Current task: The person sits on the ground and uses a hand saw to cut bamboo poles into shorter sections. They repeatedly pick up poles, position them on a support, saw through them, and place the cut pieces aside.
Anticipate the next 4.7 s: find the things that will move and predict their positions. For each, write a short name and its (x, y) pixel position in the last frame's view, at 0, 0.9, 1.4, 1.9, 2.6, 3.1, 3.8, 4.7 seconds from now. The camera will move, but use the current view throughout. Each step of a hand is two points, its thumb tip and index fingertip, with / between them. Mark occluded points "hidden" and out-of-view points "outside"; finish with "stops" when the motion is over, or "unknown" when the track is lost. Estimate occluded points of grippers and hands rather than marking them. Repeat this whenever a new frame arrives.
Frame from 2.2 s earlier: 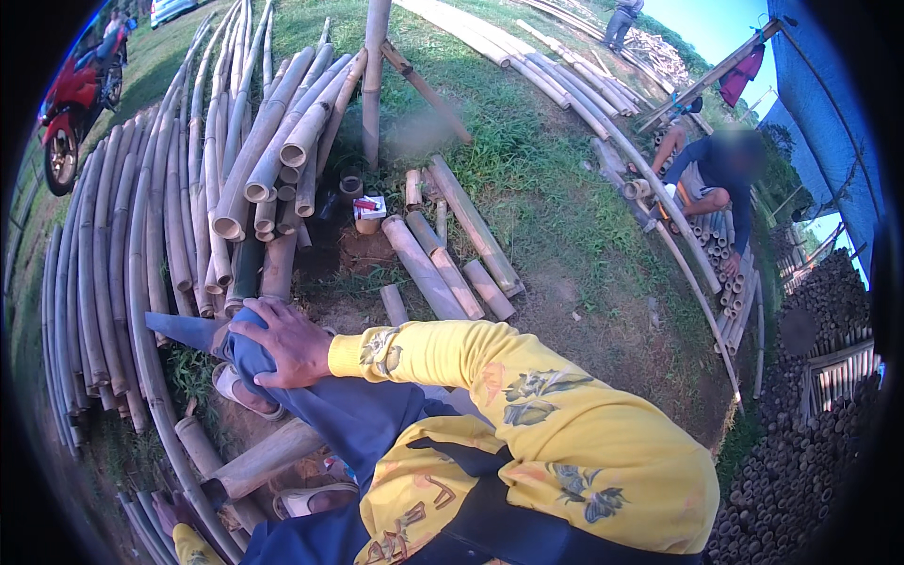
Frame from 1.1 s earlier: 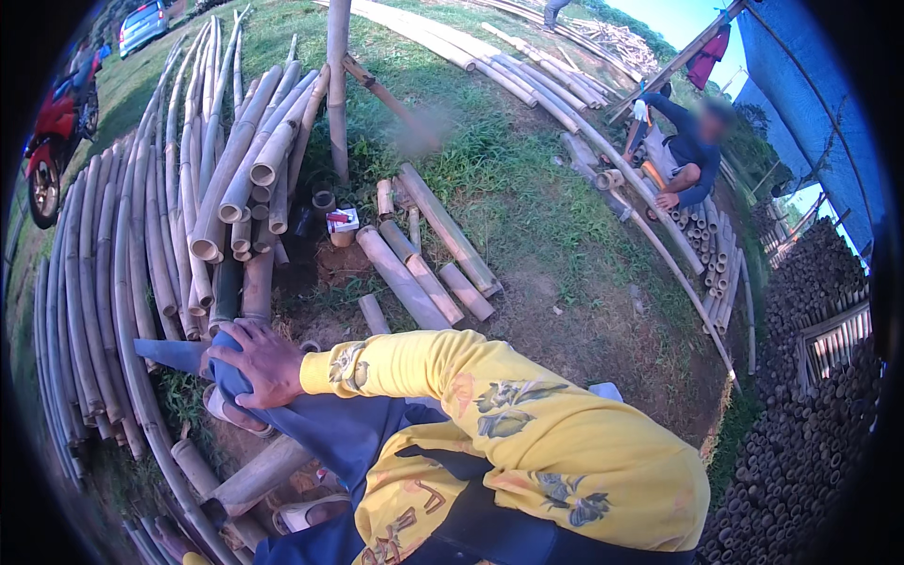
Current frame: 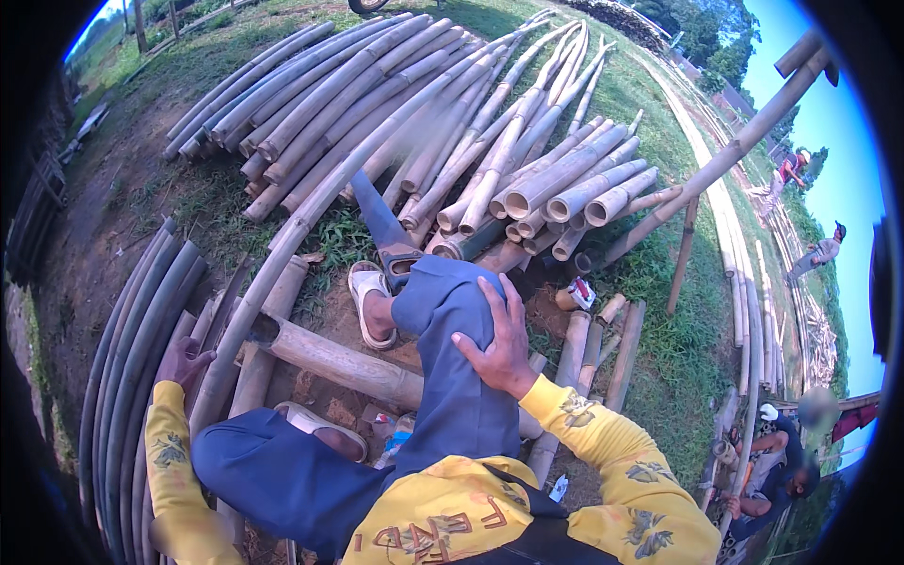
long bamboo pole: (299, 226) (244, 266) (241, 270) (252, 316) (308, 272) (298, 236) (297, 246) (308, 254)
left hand: (210, 358)/(194, 345) (212, 421)/(196, 411) (207, 429)/(187, 416) (185, 418)/(173, 411) (222, 431)/(204, 424) (201, 411)/(188, 402) (205, 414)/(194, 401) (225, 411)/(207, 395)
right hand: (458, 338)/(485, 280) (470, 328)/(490, 267) (409, 254)/(446, 188) (349, 157)/(341, 175) (349, 201)/(339, 209) (347, 234)/(354, 242) (312, 244)/(323, 253) (343, 263)/(347, 266)

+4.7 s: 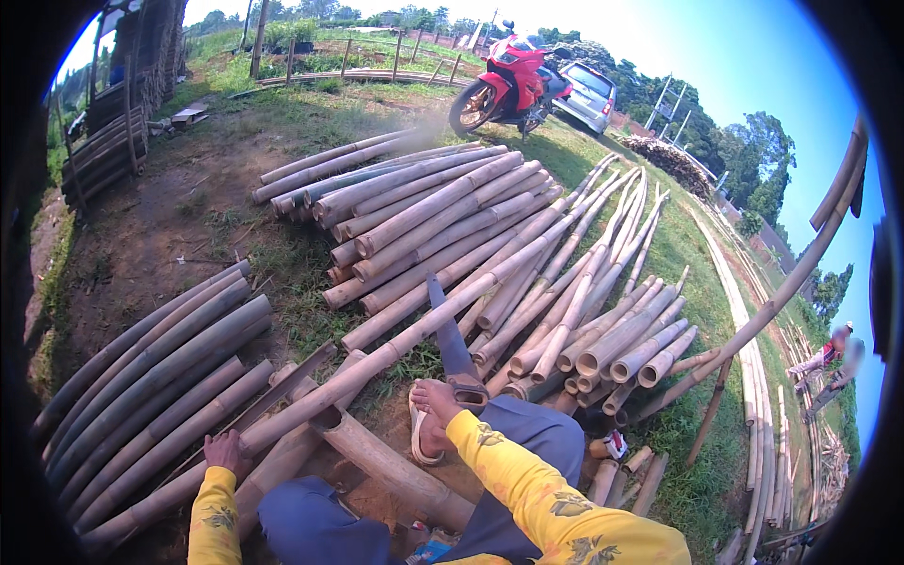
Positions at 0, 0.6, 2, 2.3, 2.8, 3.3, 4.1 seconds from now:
long bamboo pole: (381, 359) (368, 379) stops
split bamboo measuring strip: (247, 415) (226, 431) (182, 466) (179, 474) (161, 484) (162, 487) (228, 472)
left hand: (246, 463)/(233, 440) (243, 428)/(220, 417) (202, 458)/(183, 457) (194, 470)/(173, 474) (166, 489)/(151, 489) (169, 491)/(152, 492) (235, 493)/(226, 472)
right hand: (414, 378)/(415, 381) (384, 385)/(384, 368) (315, 385)/(310, 375) (294, 405)/(281, 392) (250, 437)/(244, 420) (257, 444)/(246, 427) (286, 438)/(272, 410)

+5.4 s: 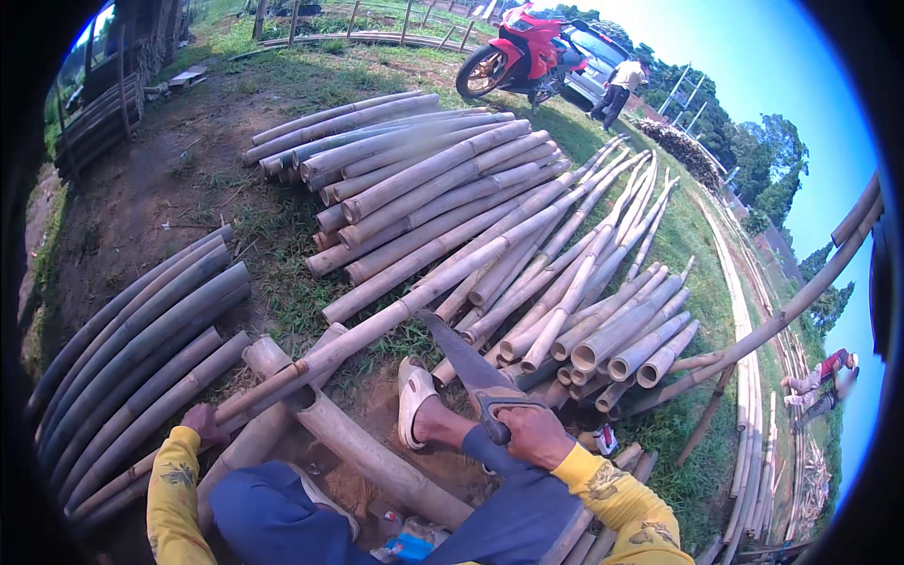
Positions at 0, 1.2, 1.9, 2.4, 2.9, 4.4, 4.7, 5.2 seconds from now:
hand saw: (477, 374) (312, 395) (349, 423) (326, 400) (307, 376) (307, 387) (350, 422) (345, 421)
right hand: (508, 432)/(503, 418) (370, 458)/(377, 453) (403, 487)/(395, 469) (389, 472)/(385, 459) (379, 450)/(383, 446) (376, 451)/(377, 444) (408, 485)/(402, 473) (403, 481)/(399, 470)

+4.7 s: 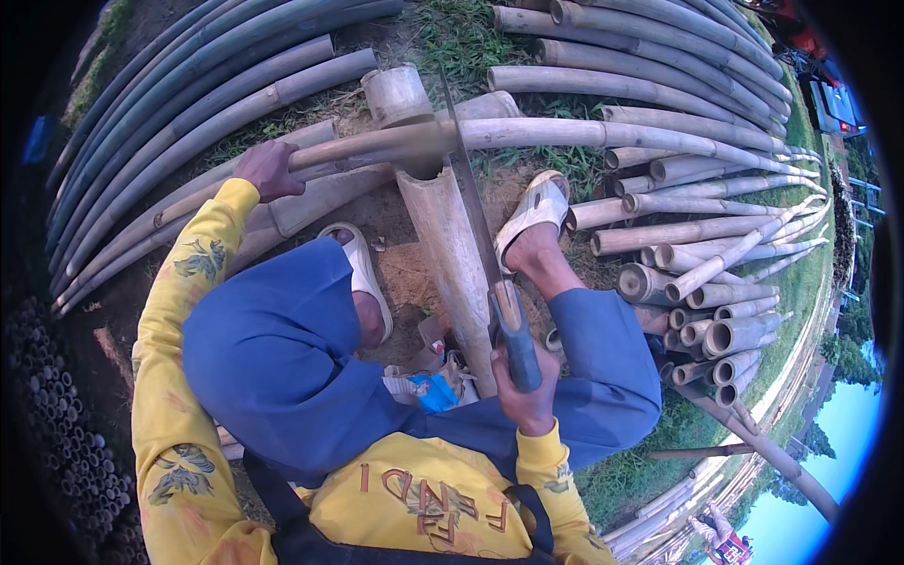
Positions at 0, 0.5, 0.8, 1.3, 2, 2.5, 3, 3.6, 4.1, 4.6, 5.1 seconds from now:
hand saw: (483, 243) (479, 239) (476, 231) (472, 214) (469, 191) (468, 192) (483, 239) (464, 204) (484, 292) (589, 273) (657, 228)
split bamboo measuring strip: (280, 164) (279, 164) (278, 166) (277, 162) (274, 170) (213, 131) (215, 149) stops
cut bamboo section: hidden hidden hidden hidden hidden hidden (278, 195) (271, 192) (272, 189) (194, 215) (185, 102)
left hand: (296, 186)/(289, 158) (294, 187)/(291, 154) (293, 191)/(288, 162) (294, 191)/(289, 157) (304, 196)/(293, 161) (308, 128)/(296, 104) (353, 184)/(338, 160) (347, 184)/(351, 167) (341, 179)/(342, 163) (319, 161)/(310, 131) (292, 69)/(298, 41)
right hand: (491, 347)/(493, 329) (490, 340)/(493, 323) (484, 342)/(489, 326) (483, 326)/(488, 310) (482, 302)/(487, 284) (478, 294)/(486, 281) (484, 342)/(495, 339) (463, 313)/(471, 309) (485, 405)/(493, 402) (563, 447)/(569, 444) (616, 413)/(626, 408)

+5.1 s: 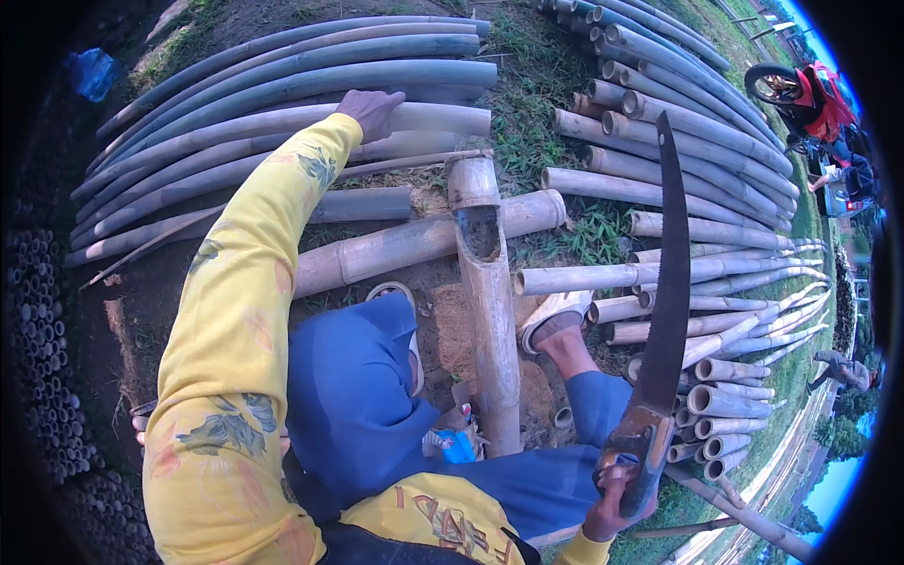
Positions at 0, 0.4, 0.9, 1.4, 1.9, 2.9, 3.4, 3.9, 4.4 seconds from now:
hand saw: (668, 325) (736, 386) (636, 471) (632, 455) (692, 442) (547, 525) (583, 473) hidden hidden
long bamboo pole: (629, 274) (629, 274) (685, 292) (689, 260) (532, 193) (523, 221) (607, 289) (596, 266) (433, 235)
cut bamboo section: (282, 121) (296, 119) (261, 124) stops
left hand: (384, 128)/(394, 103) (415, 119)/(418, 95) (575, 289)/(561, 242) (532, 234)/(525, 203) (163, 236)/(169, 202) (149, 276)/(147, 229) (541, 286)/(541, 233) (539, 288)/(533, 261) (265, 271)/(261, 238)
right hand: (622, 470)/(631, 466) (676, 485)/(685, 480) (573, 557)/(578, 561) (568, 544)/(573, 548) (629, 505)/(628, 513) outside (512, 501)/(526, 500) (542, 481)/(552, 482) (676, 428)/(690, 427)

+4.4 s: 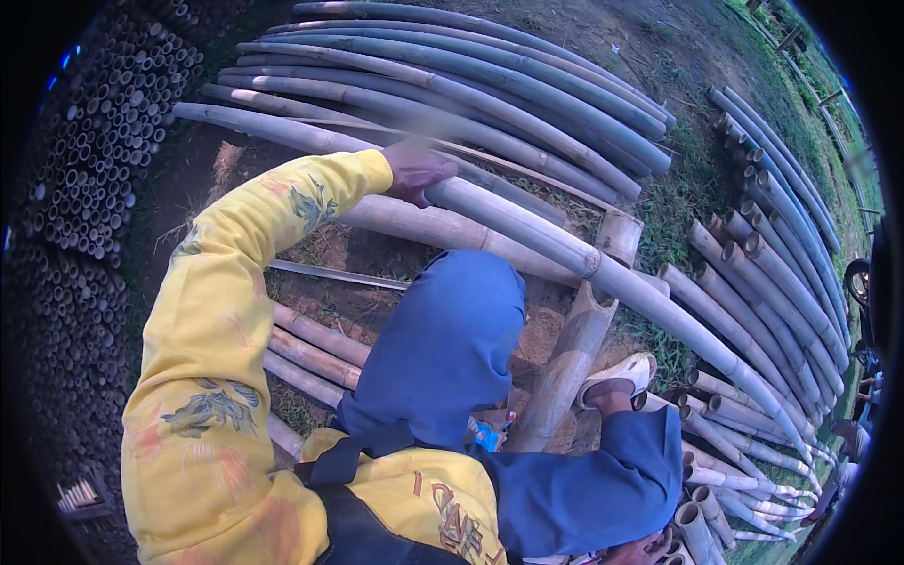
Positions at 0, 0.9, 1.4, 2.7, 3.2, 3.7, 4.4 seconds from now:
long bamboo pole: (579, 257) (560, 275) (669, 337) stops
split bamboo measuring strip: (452, 147) (413, 134) (397, 142) (407, 192) (477, 223) (503, 213) hidden
left hand: (423, 202)/(438, 175) (352, 200)/(364, 170) (353, 122)/(365, 125) (390, 166)/(356, 154) (516, 273)/(529, 241) (513, 257)/(531, 225) unknown
right hand: (662, 526)/(669, 534) (578, 204)/(588, 197) (603, 257)/(604, 239) (579, 296)/(585, 272) (570, 292)/(578, 263) (621, 532)/(628, 533) (497, 467)/(512, 472)

